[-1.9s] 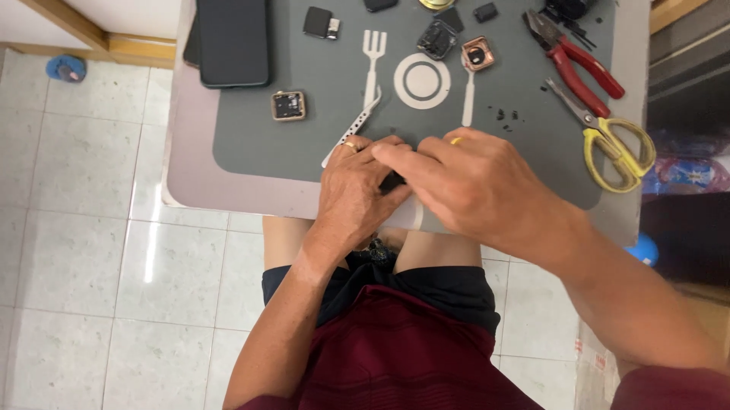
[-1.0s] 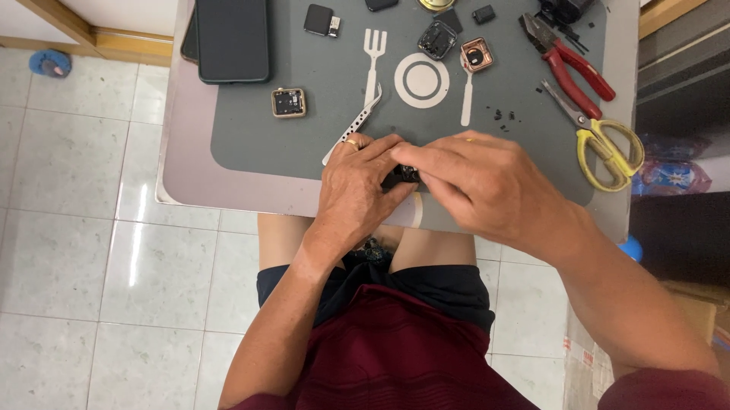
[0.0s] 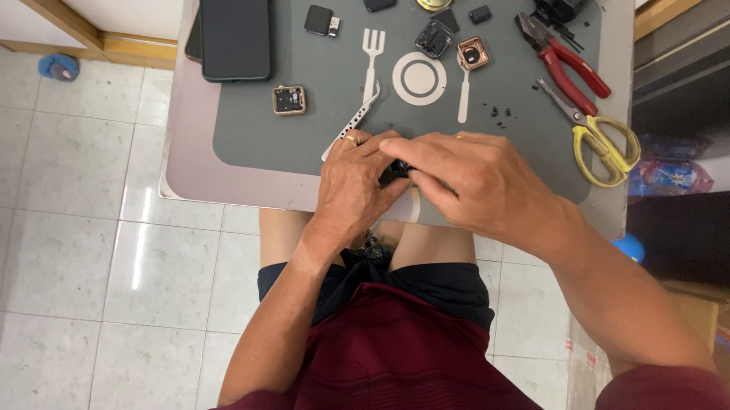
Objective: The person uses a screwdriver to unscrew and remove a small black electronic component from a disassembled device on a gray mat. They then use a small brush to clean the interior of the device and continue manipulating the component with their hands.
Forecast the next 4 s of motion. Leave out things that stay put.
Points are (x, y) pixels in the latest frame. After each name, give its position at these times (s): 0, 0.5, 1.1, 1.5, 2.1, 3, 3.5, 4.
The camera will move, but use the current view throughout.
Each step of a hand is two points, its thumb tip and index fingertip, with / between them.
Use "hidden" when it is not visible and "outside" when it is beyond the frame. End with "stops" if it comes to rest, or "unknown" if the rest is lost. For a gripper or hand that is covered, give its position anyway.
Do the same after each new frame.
opened black smartwatch body: (397, 171) (396, 174) (398, 171) (399, 169) (410, 162) (404, 169) stops
left hand: (406, 170)/(403, 152) (409, 168)/(403, 157) (406, 173)/(403, 155) (407, 170)/(408, 149) (410, 177)/(406, 137) (409, 172)/(405, 148) (410, 175)/(402, 150) (409, 178)/(401, 154)
right hand: (416, 160)/(390, 143) (425, 162)/(385, 151) (416, 170)/(388, 139) (411, 163)/(395, 146) (421, 191)/(403, 116) (413, 176)/(390, 145) (426, 167)/(389, 146) (422, 167)/(389, 149)

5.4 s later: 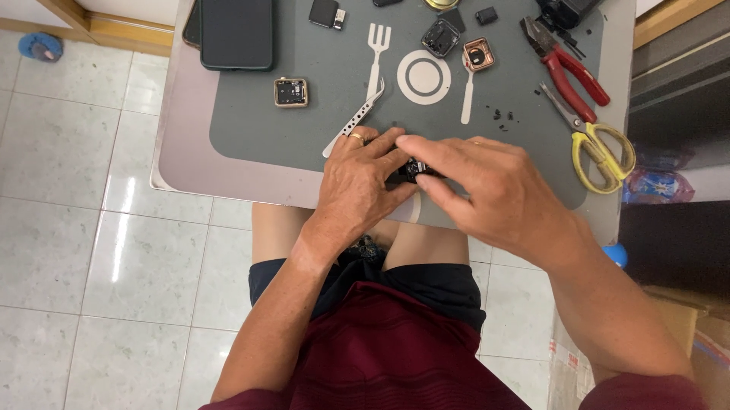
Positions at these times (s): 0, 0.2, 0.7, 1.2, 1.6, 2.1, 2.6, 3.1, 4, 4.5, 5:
right hand: (427, 172)/(405, 144) (430, 179)/(398, 149) (429, 171)/(407, 149) (433, 178)/(402, 154) (427, 175)/(411, 147) (428, 182)/(409, 153) (444, 178)/(417, 155) (434, 171)/(420, 141) (427, 173)/(423, 137) (443, 181)/(410, 149) (425, 174)/(417, 138)

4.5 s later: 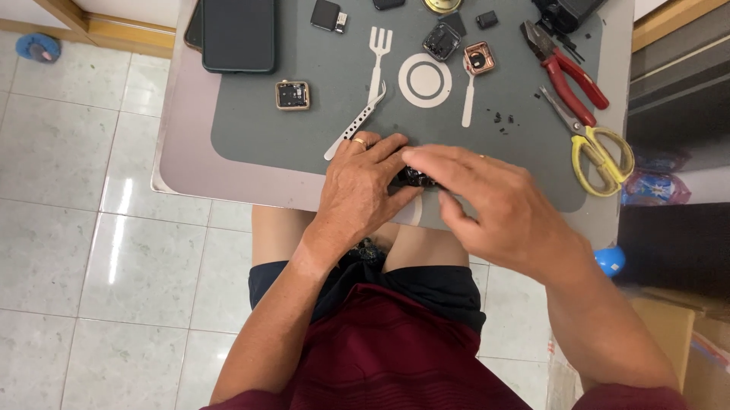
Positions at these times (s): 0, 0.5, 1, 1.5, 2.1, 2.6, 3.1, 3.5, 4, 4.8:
opened black smartwatch body: (415, 177) (420, 168) (417, 173) (419, 168) (429, 171) (438, 161) (452, 164) (447, 179) (442, 175) (433, 181)
small black screwdriver: hidden hidden hidden (443, 170) (455, 184) (458, 176) (467, 176) (478, 176) (488, 178) (500, 181)
left hand: (420, 183)/(412, 155) (418, 183)/(414, 151) (417, 183)/(414, 151) (417, 184)/(412, 156) (422, 190)/(410, 163) (395, 175)/(384, 136) (430, 200)/(415, 179) (427, 189)/(458, 159) (434, 197)/(420, 164) (432, 199)/(426, 162)
right hand: (444, 184)/(413, 151) (427, 177)/(419, 141) (444, 183)/(414, 144) (438, 177)/(425, 138) (467, 193)/(453, 168) (460, 181)/(460, 156) (477, 176)/(468, 149) (489, 179)/(476, 152) (476, 161)/(463, 136) (479, 179)/(474, 146)

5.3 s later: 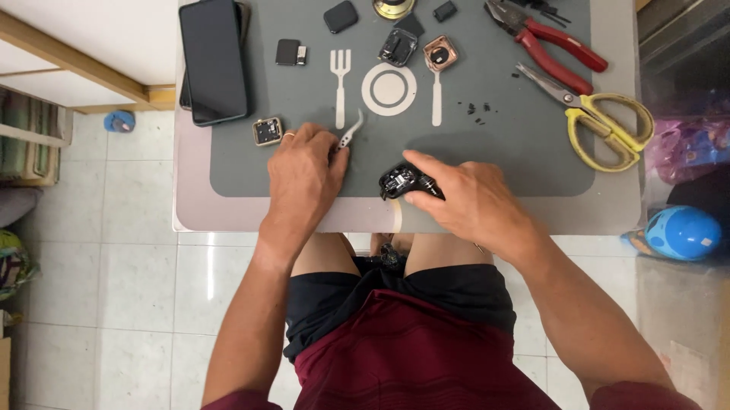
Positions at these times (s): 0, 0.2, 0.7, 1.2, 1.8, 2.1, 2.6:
curved perforated metal tweezers: (346, 137) (352, 149) hidden hidden hidden (337, 173) (361, 195)
small black screwdriver: (432, 187) (434, 186) (430, 183) (419, 182) (416, 188) stops
left hand: (345, 152)/(336, 145) (343, 165)/(337, 166) (340, 213)/(343, 220) (354, 206)/(358, 211) (358, 171)/(365, 163) (351, 175)/(335, 177) (378, 195)/(379, 176)
right hand: (414, 197)/(406, 155) (414, 197)/(408, 150) (409, 193)/(407, 162) (399, 193)/(397, 162) stops

